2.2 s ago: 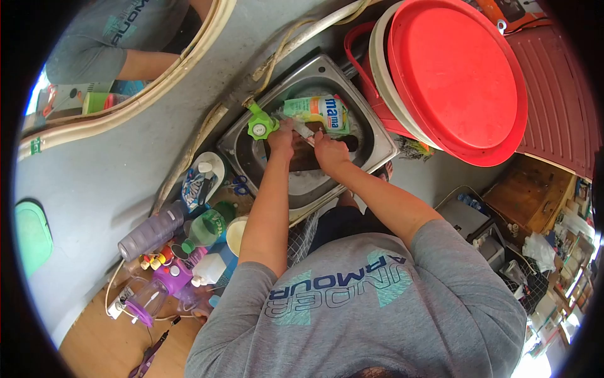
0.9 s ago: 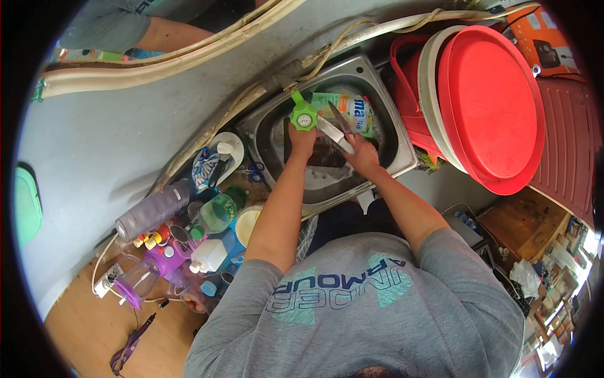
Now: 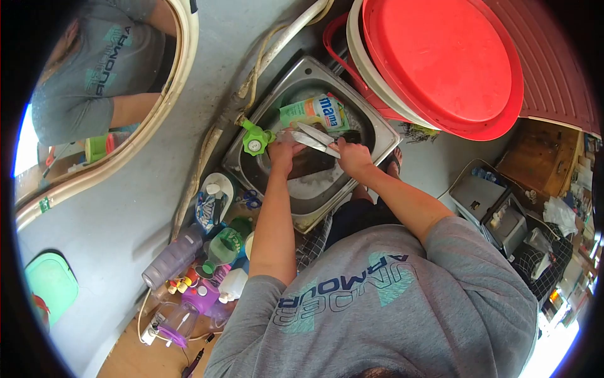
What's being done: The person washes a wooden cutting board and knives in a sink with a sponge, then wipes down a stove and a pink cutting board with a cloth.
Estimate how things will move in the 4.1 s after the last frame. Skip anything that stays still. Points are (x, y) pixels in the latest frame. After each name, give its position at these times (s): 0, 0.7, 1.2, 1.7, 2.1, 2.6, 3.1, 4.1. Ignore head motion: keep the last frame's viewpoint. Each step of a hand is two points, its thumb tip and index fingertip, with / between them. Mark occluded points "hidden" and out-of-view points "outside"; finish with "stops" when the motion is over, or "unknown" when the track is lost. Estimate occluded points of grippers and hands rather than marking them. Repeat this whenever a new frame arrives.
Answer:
pair of kitchen knives: (318, 141) (302, 142) (276, 149) (294, 143) (332, 115) (368, 134) (387, 144) (443, 91)
dark wooden cutting board: (311, 162) (311, 162) (311, 162) (311, 162) (311, 162) (303, 152) (300, 154) (311, 132)
left hand: (290, 127)/(292, 126) (288, 129)/(289, 126) (272, 144)/(272, 138) (274, 146)/(275, 143) (294, 123)/(298, 118) (335, 135)/(328, 145) (331, 140)/(325, 153) (307, 171)/(282, 154)
right hand: (340, 158)/(343, 144) (317, 153)/(317, 139) (282, 153)/(281, 141) (293, 149)/(301, 139) (329, 133)/(336, 126) (356, 146)/(360, 138) (378, 156)/(381, 152) (411, 129)/(424, 128)

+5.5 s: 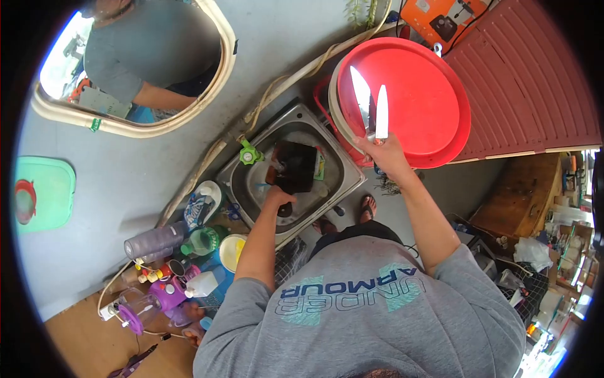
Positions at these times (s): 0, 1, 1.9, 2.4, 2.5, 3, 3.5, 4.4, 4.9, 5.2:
pair of kitchen knives: (374, 115) (372, 126) (343, 119) (399, 127) (409, 133) (432, 151) (497, 174) (478, 275) (515, 225) (529, 200)
dark wooden cutting board: (293, 167) (308, 150) (306, 148) (322, 146) (329, 148) (357, 161) (388, 147) (491, 222) (512, 182) (523, 159)
green tap knob: (248, 156) (248, 156) (248, 156) (248, 156) (248, 156) (252, 159) (277, 174) hidden hidden hidden
left hand: (297, 196)/(292, 193) (290, 177)/(283, 168) (287, 174)/(284, 158) (264, 158)/(266, 157) (247, 153)/(254, 156) (256, 158)/(257, 146) (334, 156)/(318, 136) (488, 205)/(486, 201) (510, 170)/(507, 170) (522, 148)/(519, 146)
right hand: (355, 138)/(360, 144) (350, 145)/(358, 151) (320, 151)/(335, 154) (358, 154)/(374, 165) (364, 156)/(381, 169) (384, 170)/(401, 184) (466, 210)/(474, 218) (471, 286)/(470, 289) (497, 258)/(493, 262) (522, 225)/(518, 227)

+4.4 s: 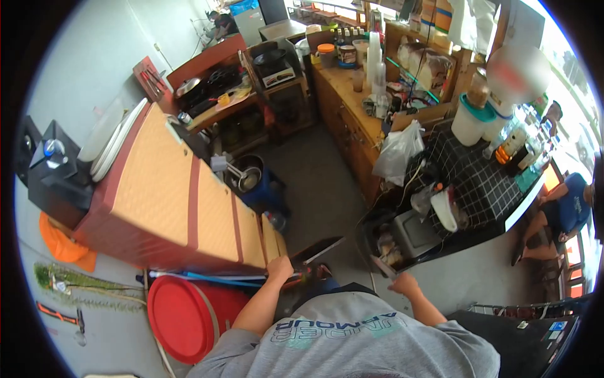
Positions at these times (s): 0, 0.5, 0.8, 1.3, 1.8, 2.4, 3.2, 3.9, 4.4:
pair of kitchen knives: (384, 268) (355, 189) (339, 153) (320, 112) (299, 104) (279, 96) (252, 53) (206, 83) (201, 111)
dark wooden cutting board: (316, 253) (302, 191) (291, 158) (243, 116) (204, 114) stops
left hand: (286, 265)/(285, 262) (284, 193)/(285, 195) (274, 157)/(273, 160) (245, 123)/(243, 125) (201, 122)/(198, 126) (189, 126)/(187, 126) (198, 92)/(198, 91) (206, 86)/(206, 87) (199, 115)/(195, 113)
right hand: (389, 285)/(397, 281) (381, 228)/(386, 231) (361, 169)/(365, 172) (322, 113)/(325, 115) (302, 111)/(307, 112) (273, 98)/(279, 97) (242, 55)/(243, 56) (214, 75)/(217, 77) (230, 78)/(235, 79)

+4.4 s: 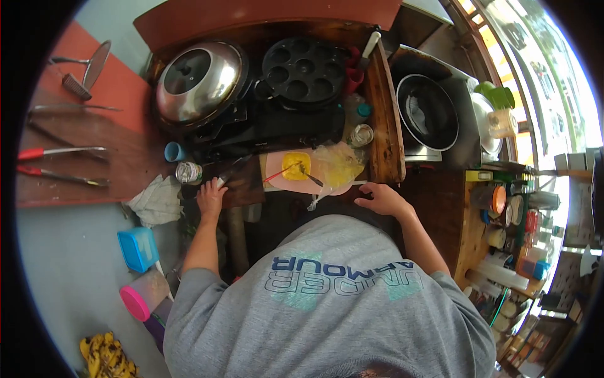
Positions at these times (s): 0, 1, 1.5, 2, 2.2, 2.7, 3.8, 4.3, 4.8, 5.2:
green-labelled tin can: (361, 136) (366, 134) (363, 132) (329, 71) (314, 58) (314, 59) (310, 52) stops
clear plastic bag with yellow contents: (339, 166) (339, 166) (339, 166) (339, 166) (339, 166) (339, 166) (339, 166) (345, 164) (350, 134) (310, 69)
left hand: (225, 187)/(215, 178) (374, 143)/(363, 131) (371, 144)/(361, 122) (339, 73)/(324, 59) (325, 58)/(309, 44) (327, 59)/(316, 41) (282, 201)/(276, 194) (264, 224)/(263, 217) (262, 227)/(261, 220) (253, 239)/(251, 233)
right hand: (358, 197)/(363, 186) (388, 238)/(394, 236) (394, 256)/(399, 258) (399, 252)/(403, 254) (391, 258)/(395, 261) (381, 270)/(382, 276) (342, 166)/(343, 169) (355, 168)/(352, 165) (366, 139)/(354, 129) (331, 78)/(329, 73)

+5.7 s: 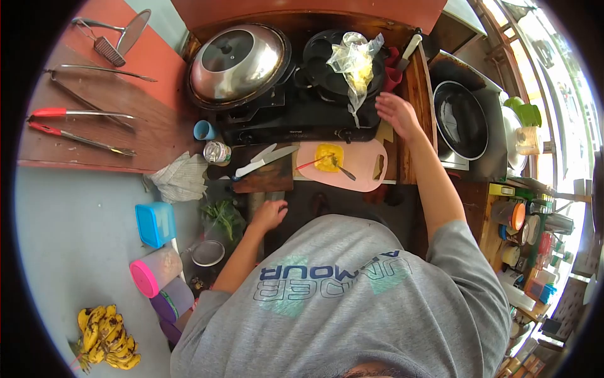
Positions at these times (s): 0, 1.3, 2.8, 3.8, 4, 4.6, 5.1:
white marker pen: hidden hidden (475, 320) (475, 320) (474, 320) (479, 336) (455, 368)
left hand: (286, 209)/(286, 202) (339, 174)/(332, 147) (364, 200)/(356, 189) (422, 216)/(425, 215) (415, 213)/(417, 212) (442, 245)/(443, 241) (453, 265)/(451, 260)
right hand: (388, 96)/(381, 93) (416, 260)/(415, 258) (475, 247)/(474, 244) (470, 314)/(464, 318) (471, 322)/(464, 325) (474, 343)/(472, 344) (453, 373)/(451, 375)

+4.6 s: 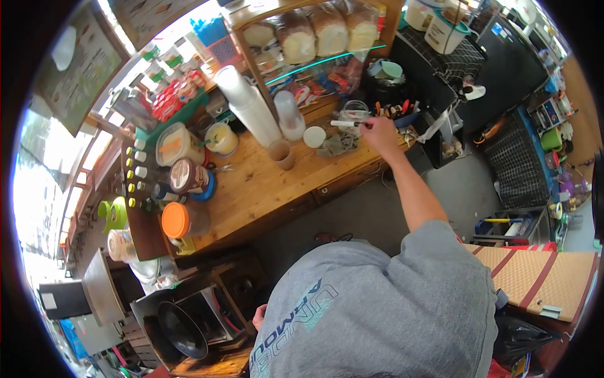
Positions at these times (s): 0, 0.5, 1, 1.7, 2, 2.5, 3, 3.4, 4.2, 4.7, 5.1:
white marker pen: (347, 124) (420, 107) hidden hidden hidden hidden hidden hidden hidden hidden hidden
grey-green cloth: (337, 145) (337, 145) (337, 145) (314, 196) (267, 277) (264, 310) (266, 327) (265, 330) (239, 348) outside outside
left hand: (270, 307)/(267, 304) (276, 303)/(275, 299) (283, 315)/(281, 312) (310, 337)/(307, 335) (291, 351)/(288, 348) outside outside outside outside outside outside
right hand: (362, 123)/(366, 120) (429, 101)/(434, 101) (364, 117)/(366, 110) (307, 206)/(309, 193) (266, 283)/(262, 265) (265, 317)/(261, 301) (269, 333)/(265, 318) (268, 337)/(264, 322) (238, 353)/(231, 342) outside outside

